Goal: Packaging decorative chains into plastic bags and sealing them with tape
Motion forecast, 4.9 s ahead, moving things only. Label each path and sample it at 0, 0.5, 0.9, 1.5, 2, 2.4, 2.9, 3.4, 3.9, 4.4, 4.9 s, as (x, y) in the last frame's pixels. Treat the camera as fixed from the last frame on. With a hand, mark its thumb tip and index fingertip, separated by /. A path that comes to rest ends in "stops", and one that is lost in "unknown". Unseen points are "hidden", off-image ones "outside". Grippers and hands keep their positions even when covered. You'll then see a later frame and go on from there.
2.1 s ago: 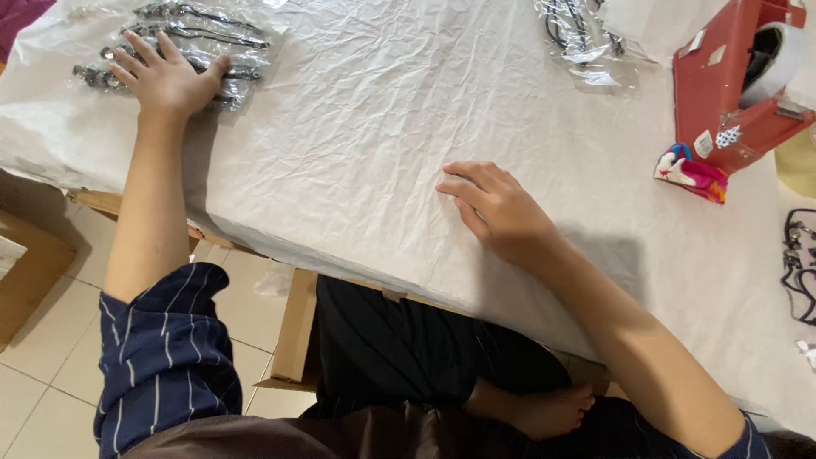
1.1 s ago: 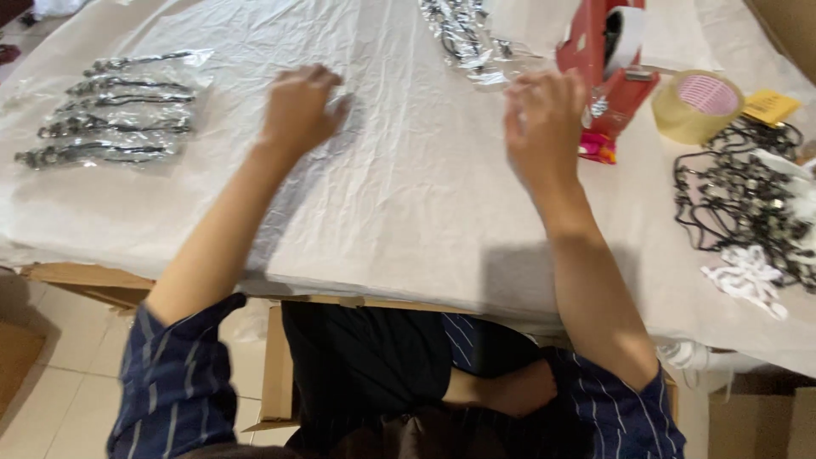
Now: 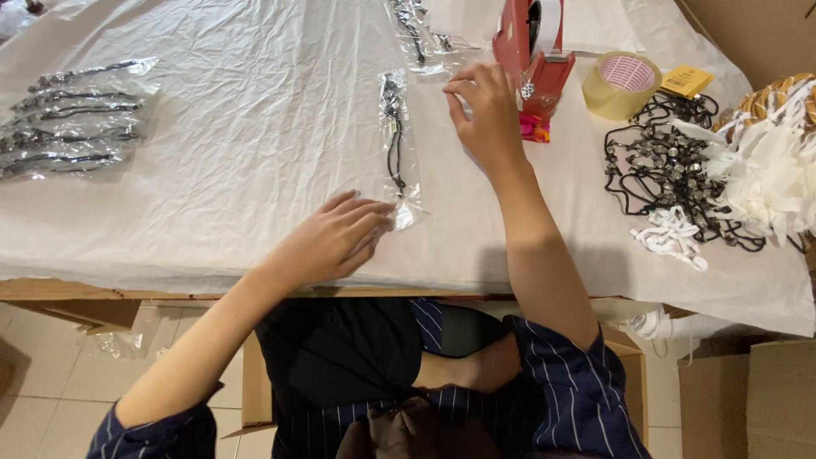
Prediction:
clear plastic bag with black chain: (396, 147) (391, 130) (383, 119) (388, 120) (381, 119) (384, 117) (381, 111) (379, 104) (378, 106) (385, 109) (385, 105)
left hand: (380, 238)/(387, 223) (394, 167)/(403, 161) (390, 156)/(391, 146) (389, 159)/(388, 151) (375, 159)/(381, 151) (380, 163)/(382, 151) (383, 160)/(382, 150) (386, 156)/(379, 148) (387, 157)/(378, 151) (378, 152)/(376, 154) (383, 150)/(379, 152)
right hand: (448, 93)/(445, 90) (430, 117)/(418, 119) (406, 175)/(398, 137) (401, 152)/(405, 157) (395, 146)/(407, 163) (396, 151)/(408, 162) (396, 150)/(407, 163) (395, 147)/(409, 159) (394, 147)/(413, 160) (395, 147)/(414, 162) (401, 158)/(419, 152)

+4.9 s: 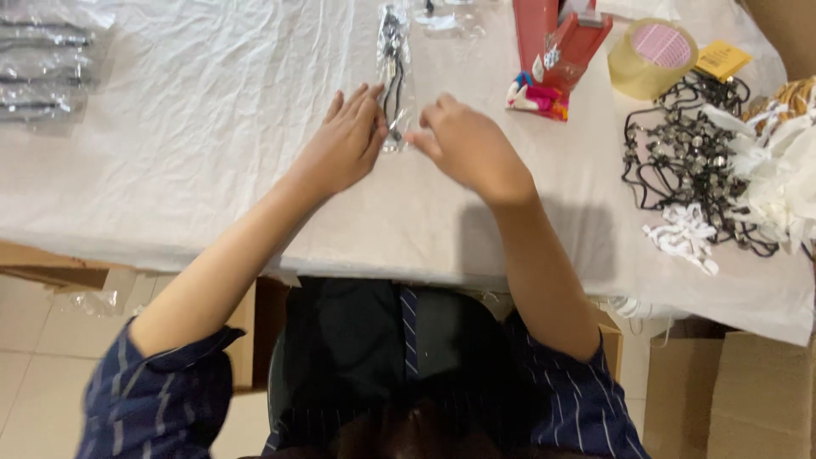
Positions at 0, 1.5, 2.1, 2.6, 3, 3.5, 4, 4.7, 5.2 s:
clear plastic bag with black chain: (393, 77) (403, 73) (409, 65) (412, 65) stops
left hand: (384, 126)/(380, 127) (408, 129)/(401, 119) (421, 132)/(424, 109) (419, 132)/(419, 104) (418, 142)/(420, 106) (420, 144)/(418, 128) (426, 157)/(419, 119) (421, 149)/(418, 125) (420, 153)/(427, 122)
right hand: (405, 137)/(425, 129) (449, 148)/(454, 132) (437, 122)/(440, 116) (442, 131)/(445, 112) (444, 139)/(443, 112) (448, 137)/(442, 99) (436, 138)/(432, 118) (432, 145)/(431, 125) (437, 148)/(432, 125)

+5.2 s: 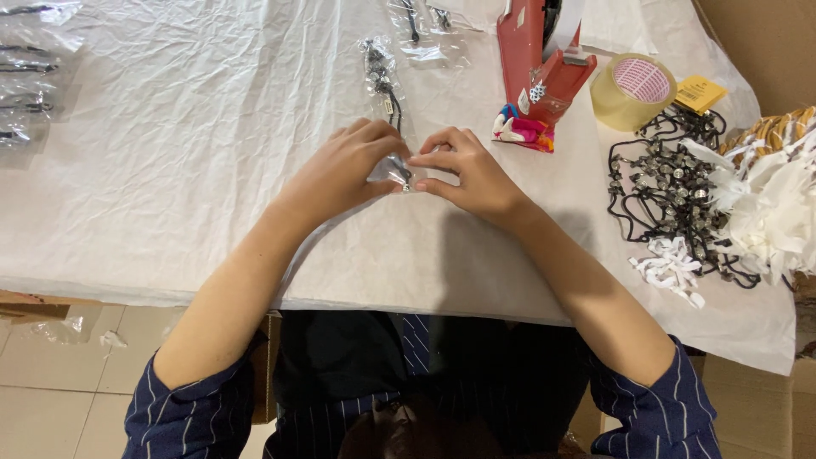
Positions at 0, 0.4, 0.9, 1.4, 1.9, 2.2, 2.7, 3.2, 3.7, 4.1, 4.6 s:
left hand: (398, 191)/(405, 160) (399, 193)/(403, 181) (401, 194)/(411, 179) stops
right hand: (415, 186)/(410, 163) (415, 187)/(410, 166) (416, 189)/(411, 166) (600, 21)/(617, 19) (566, 42)/(566, 58) (576, 29)/(577, 47) (582, 40)/(579, 55) (582, 47)/(573, 60) (574, 68)/(568, 79) (579, 65)/(568, 75) (609, 55)/(562, 82)

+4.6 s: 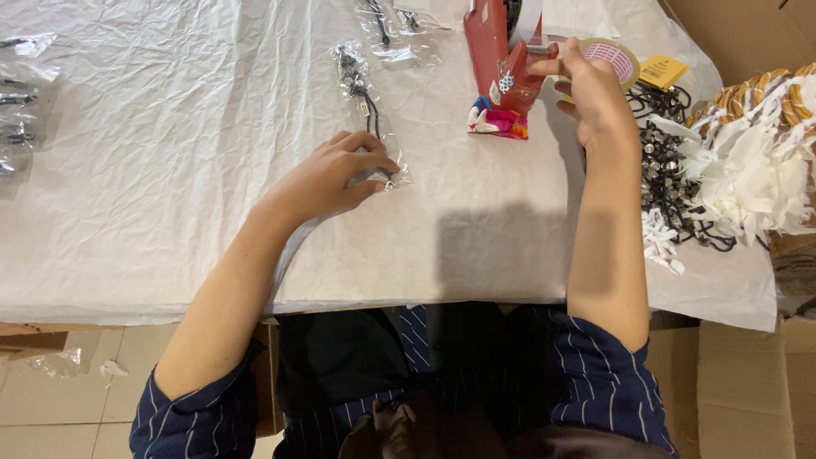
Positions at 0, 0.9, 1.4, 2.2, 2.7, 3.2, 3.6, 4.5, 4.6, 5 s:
right hand: (570, 38)/(530, 68) (537, 51)/(525, 62) (539, 53)/(526, 66) (540, 50)/(525, 63) (558, 42)/(530, 65) (545, 53)/(527, 67) (542, 54)/(528, 63) (557, 46)/(529, 62) (562, 43)/(534, 55) (565, 35)/(532, 60)

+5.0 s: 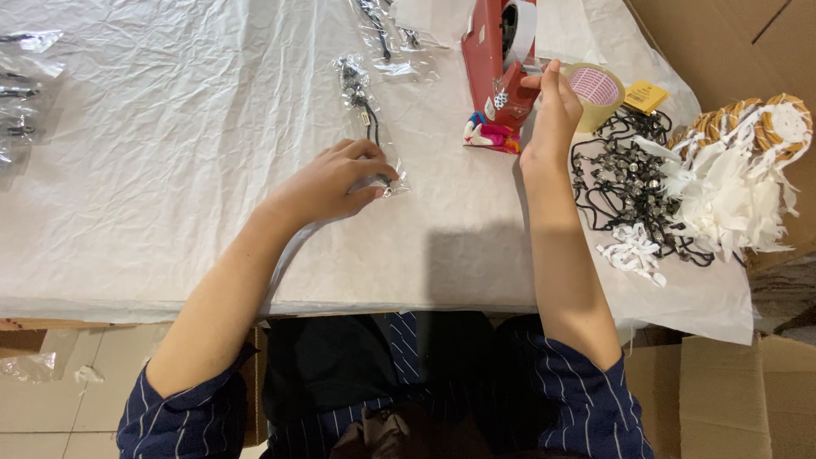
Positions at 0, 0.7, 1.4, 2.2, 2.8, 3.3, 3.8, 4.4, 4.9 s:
small strip of clear tape: hidden hidden (537, 74) (524, 66) (413, 122) (396, 129) (403, 117) (407, 129) (411, 127)
left hand: (381, 193)/(397, 181) (381, 192)/(397, 181) (382, 193)/(400, 182) (382, 190)/(399, 179) (384, 193)/(394, 180) (379, 191)/(394, 175) (381, 191)/(394, 174) (379, 192)/(394, 174) (378, 190)/(377, 162)
right hand: (556, 62)/(525, 83) (541, 69)/(522, 93) (538, 76)/(520, 92) (523, 69)/(497, 88) (412, 126)/(410, 119) (400, 137)/(390, 124) (413, 123)/(401, 110) (407, 126)/(407, 93) (414, 123)/(415, 128)

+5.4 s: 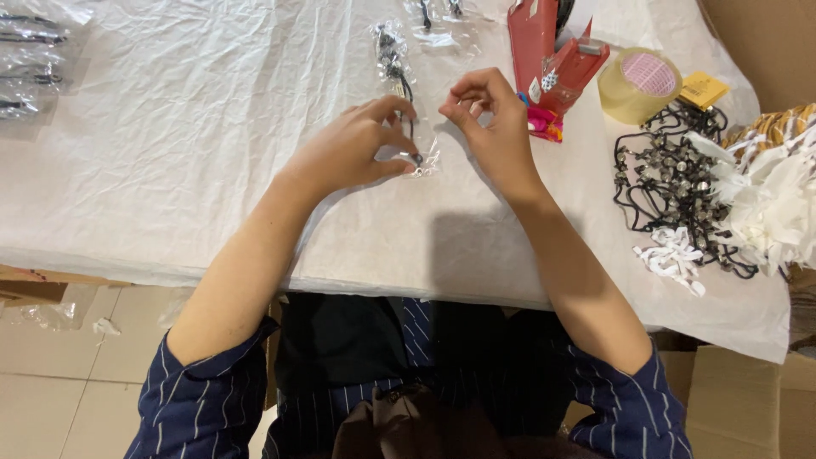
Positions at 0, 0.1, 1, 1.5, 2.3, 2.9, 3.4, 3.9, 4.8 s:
small strip of clear tape: (444, 106) (435, 105) (419, 108) (417, 121) (408, 127) (404, 132) stops
left hand: (411, 170)/(416, 157) (408, 170)/(414, 157) (401, 165)/(405, 159) (401, 166)/(405, 158) (399, 166)/(403, 158) (398, 166)/(406, 158) (398, 164)/(406, 156) (397, 151)/(403, 143) (398, 149)/(401, 143)
right hand: (440, 104)/(456, 92) (435, 103)/(442, 89) (429, 109)/(418, 68) (418, 120)/(421, 103) (420, 131)/(413, 114) (422, 136)/(408, 105) (403, 135)/(430, 96) (410, 133)/(438, 110) (414, 136)/(432, 109)

